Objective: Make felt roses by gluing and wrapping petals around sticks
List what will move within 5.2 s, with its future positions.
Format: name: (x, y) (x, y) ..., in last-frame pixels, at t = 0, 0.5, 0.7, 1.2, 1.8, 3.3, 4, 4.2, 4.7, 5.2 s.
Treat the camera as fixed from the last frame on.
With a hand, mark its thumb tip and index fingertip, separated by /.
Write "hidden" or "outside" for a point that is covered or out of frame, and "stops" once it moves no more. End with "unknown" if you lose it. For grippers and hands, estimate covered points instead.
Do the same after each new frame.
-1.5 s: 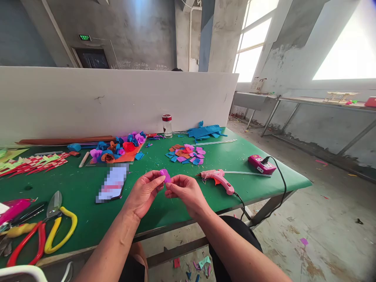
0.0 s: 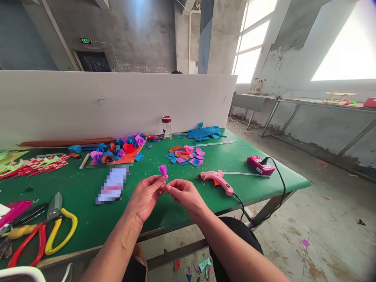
purple rosebud on a stick: (164, 172) (161, 171) (161, 171) (164, 172) (165, 173) (166, 171) (166, 189) (171, 203) (175, 190) (180, 198)
left hand: (168, 178)/(167, 179) (165, 175)/(164, 181) (166, 176)/(165, 179) (167, 177)/(166, 179) (169, 179)/(166, 179) (168, 178)/(168, 178) (174, 199)/(170, 201) (182, 214)/(171, 216) (181, 199)/(171, 196) (185, 203)/(176, 203)
right hand: (165, 186)/(166, 192) (164, 186)/(165, 192) (170, 181)/(170, 180) (170, 181)/(169, 184) (170, 182)/(170, 183) (165, 186)/(164, 190) (166, 213)/(164, 214) (168, 227)/(165, 223) (182, 204)/(175, 192) (179, 210)/(178, 201)

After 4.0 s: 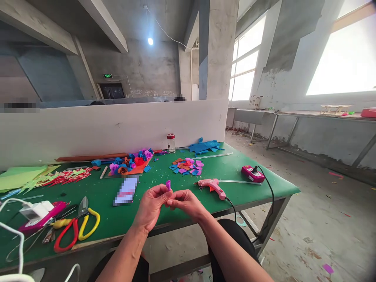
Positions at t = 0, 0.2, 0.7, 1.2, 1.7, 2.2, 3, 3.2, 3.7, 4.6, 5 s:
purple rosebud on a stick: (169, 186) (171, 194) (175, 188) (178, 194) (179, 191) (182, 191) (181, 193) (182, 192) (168, 185) (177, 180) (176, 180)
left hand: (174, 192)/(171, 195) (178, 200)/(171, 202) (179, 194)/(173, 194) (183, 198)/(176, 200) (183, 197)/(177, 197) (184, 197)/(179, 198) (184, 196)/(180, 198) (184, 196)/(180, 197) (176, 190)/(171, 191) (172, 190)/(170, 189) (167, 186)/(164, 197)
right hand: (168, 202)/(167, 205) (168, 209)/(167, 210) (179, 196)/(175, 190) (178, 201)/(177, 197) (179, 199)/(177, 193) (190, 179)/(181, 190) (183, 191)/(181, 195) (185, 188)/(182, 193) (172, 201)/(170, 199) (176, 194)/(175, 196) (174, 193)/(175, 196)

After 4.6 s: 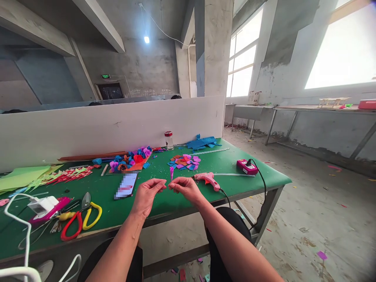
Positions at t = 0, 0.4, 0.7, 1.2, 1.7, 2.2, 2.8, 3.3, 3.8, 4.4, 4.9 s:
purple rosebud on a stick: (172, 173) (170, 173) (166, 176) (168, 175) (167, 176) (166, 175) (174, 170) (168, 175) (165, 182) (167, 187) (175, 172)
left hand: (166, 182)/(165, 182) (162, 178)/(160, 189) (168, 182)/(172, 180) (165, 180)/(169, 181) (168, 182)/(167, 183) (168, 180)/(167, 184) (170, 186)/(165, 194) (169, 183)/(168, 180) (169, 186)/(168, 189) (172, 189)/(172, 190) (159, 181)/(162, 182)
right hand: (170, 185)/(170, 188) (169, 185)/(169, 188) (167, 189)/(167, 192) (169, 188)/(168, 193) (169, 190)/(168, 194) (169, 189)/(168, 193) (173, 184)/(171, 188) (168, 186)/(169, 189) (166, 191)/(166, 192) (170, 188)/(168, 191) (177, 181)/(175, 182)

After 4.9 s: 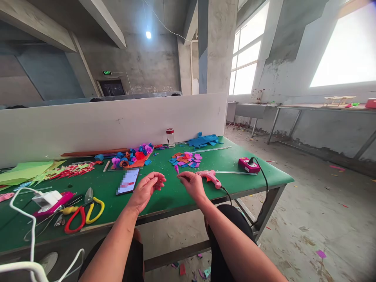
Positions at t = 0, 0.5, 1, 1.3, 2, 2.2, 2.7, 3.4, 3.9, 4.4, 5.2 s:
purple rosebud on a stick: (177, 169) (174, 170) (174, 168) (176, 167) (171, 171) (168, 172) (168, 172) (168, 174) (166, 172) (166, 171) (150, 168)
left hand: (161, 177)/(164, 179) (163, 183)/(160, 188) (169, 178)/(165, 186) (169, 178)/(171, 180) (173, 179)/(171, 178) (174, 180)/(171, 180) (173, 180)/(172, 179) (171, 180)/(170, 180) (169, 179)/(168, 179) (171, 178)/(169, 178) (156, 174)/(155, 174)
right hand: (179, 178)/(177, 179) (172, 183)/(173, 184) (173, 183)/(172, 185) (174, 181)/(174, 183) (171, 185)/(172, 186) (170, 187)/(172, 188) (170, 187)/(172, 189) (169, 188)/(171, 191) (169, 192)/(170, 193) (169, 184)/(167, 184) (161, 240)/(159, 241)

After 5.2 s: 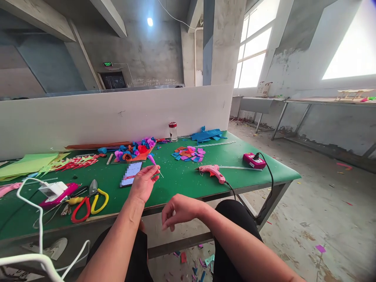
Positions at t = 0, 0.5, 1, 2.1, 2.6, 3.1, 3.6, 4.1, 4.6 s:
purple rosebud on a stick: (152, 161) (158, 163) (174, 168) (178, 171) (173, 168) (176, 167) (172, 168) (163, 157) (168, 154)
left hand: (158, 167)/(157, 167) (164, 169)/(164, 170) (177, 175)/(177, 176) (182, 179)/(180, 178) (178, 175)/(177, 176) (181, 176)/(179, 177) (176, 173)/(175, 172) (170, 162)/(167, 163) (176, 159)/(174, 160)
right hand: (164, 232)/(162, 233) (169, 197)/(170, 200) (176, 176)/(175, 172) (176, 174)/(177, 175) (187, 164)/(186, 169) (176, 175)/(177, 174) (174, 178)/(176, 179) (177, 172)/(178, 175) (196, 150)/(195, 151)

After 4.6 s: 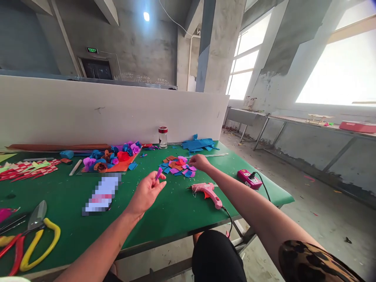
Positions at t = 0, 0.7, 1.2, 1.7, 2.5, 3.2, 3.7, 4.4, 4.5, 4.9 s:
purple rosebud on a stick: (159, 174) (159, 179) (160, 181) (150, 179) (166, 190) (169, 193) (170, 194) stops
purple felt petal: hidden hidden hidden (169, 176) (173, 211) (174, 213) stops
pink hot glue gun: (207, 191) (207, 191) (207, 191) (207, 191) (208, 190) (205, 195) (200, 199) (193, 203) stops
left hand: (168, 182)/(165, 181) (167, 187)/(164, 187) (167, 187)/(164, 188) (167, 181)/(165, 182) (173, 207)/(168, 207) (171, 211)/(168, 210) stops
right hand: (190, 164)/(189, 165) (176, 170)/(175, 172) (174, 173)/(174, 172) (172, 176)/(171, 181) (212, 197)/(220, 203) (207, 199)/(203, 205) unknown

